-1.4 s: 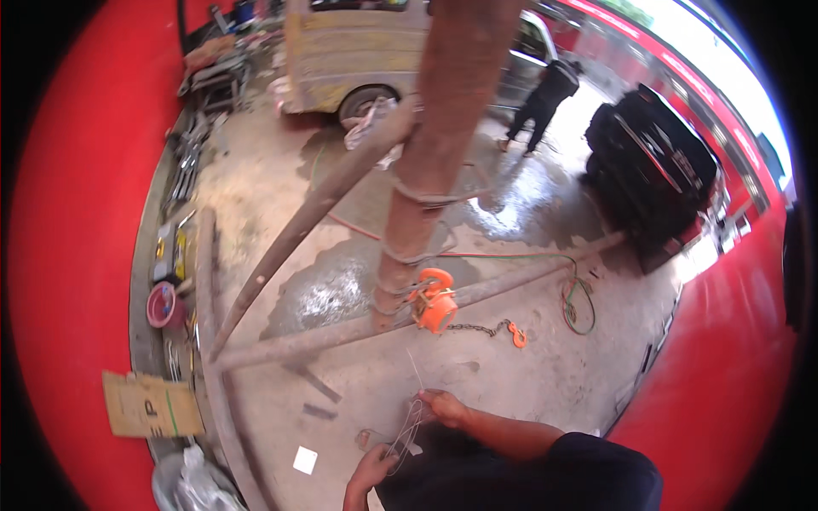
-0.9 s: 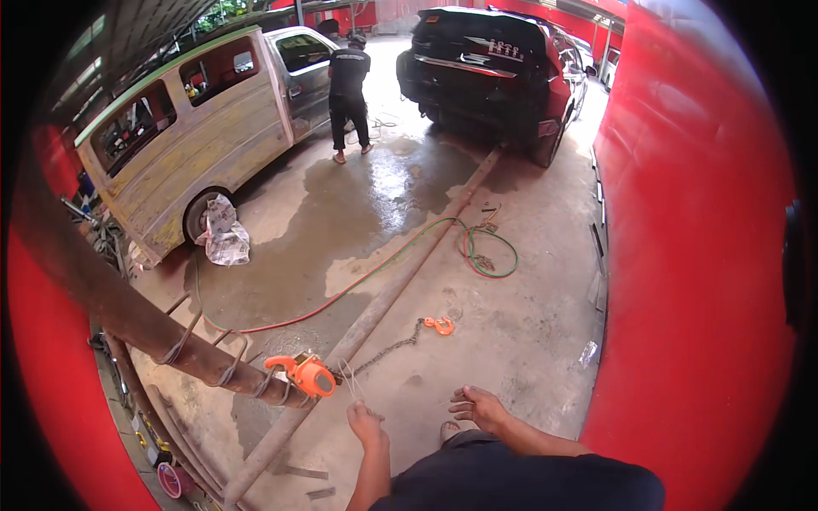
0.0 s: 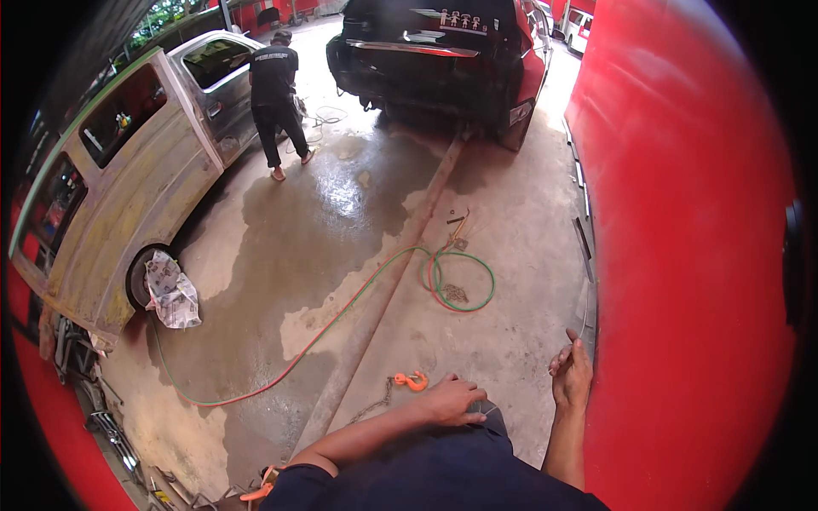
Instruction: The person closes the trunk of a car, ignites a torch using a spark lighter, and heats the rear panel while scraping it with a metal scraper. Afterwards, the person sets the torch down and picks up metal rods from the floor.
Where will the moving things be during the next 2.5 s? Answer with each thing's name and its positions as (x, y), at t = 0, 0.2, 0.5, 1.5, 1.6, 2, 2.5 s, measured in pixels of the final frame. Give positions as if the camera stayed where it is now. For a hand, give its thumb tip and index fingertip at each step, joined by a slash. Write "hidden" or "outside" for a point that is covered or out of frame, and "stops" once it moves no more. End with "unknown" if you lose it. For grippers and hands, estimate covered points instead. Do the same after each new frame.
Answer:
thin metal wire rod: (583, 326) (576, 269) (545, 190) (439, 88) (422, 88) (362, 116) (338, 150)
left hand: (481, 421)/(480, 401) (498, 358)/(490, 349) (507, 260)/(509, 252) (416, 123)/(421, 126) (402, 120)/(406, 123) (360, 112)/(362, 116) (338, 147)/(338, 152)
right hand: (582, 338)/(569, 330) (575, 275)/(564, 271) (552, 179)/(540, 177) (440, 76)/(435, 79) (424, 77)/(420, 81) (411, 65)/(412, 66) (408, 51)/(406, 53)

